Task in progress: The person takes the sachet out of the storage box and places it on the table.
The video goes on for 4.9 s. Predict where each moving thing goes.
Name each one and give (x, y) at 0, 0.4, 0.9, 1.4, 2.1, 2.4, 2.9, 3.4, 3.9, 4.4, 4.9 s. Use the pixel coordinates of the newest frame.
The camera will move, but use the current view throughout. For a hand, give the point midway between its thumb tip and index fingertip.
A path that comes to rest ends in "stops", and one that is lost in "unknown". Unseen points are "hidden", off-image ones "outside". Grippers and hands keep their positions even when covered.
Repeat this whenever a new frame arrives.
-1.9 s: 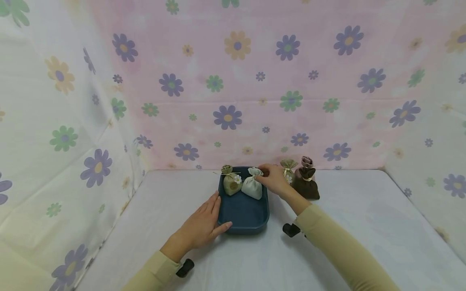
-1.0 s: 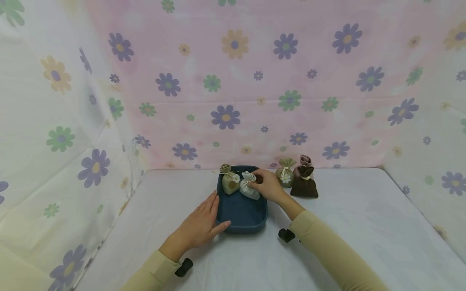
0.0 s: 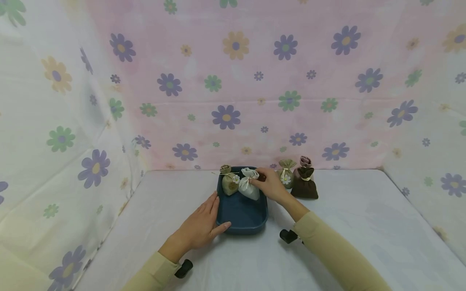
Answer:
pale blue-white fabric sachet: (249, 187) (251, 184) (264, 183) (278, 181) (280, 190) stops
right hand: (245, 179) (248, 174) (260, 173) (276, 172) (279, 180) (280, 180) (283, 180) (288, 181) (281, 181) (264, 179) (247, 178)

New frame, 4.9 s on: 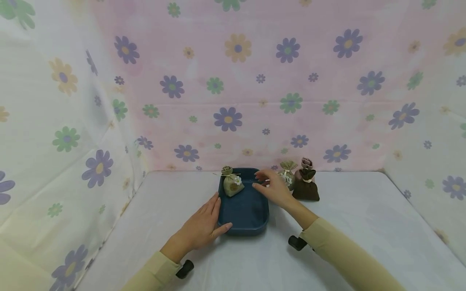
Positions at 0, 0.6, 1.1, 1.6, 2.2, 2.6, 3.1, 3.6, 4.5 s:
right hand: (249, 179) (240, 177) (235, 175) (231, 177) (231, 179) (229, 181) (230, 182) (229, 179) (237, 181)

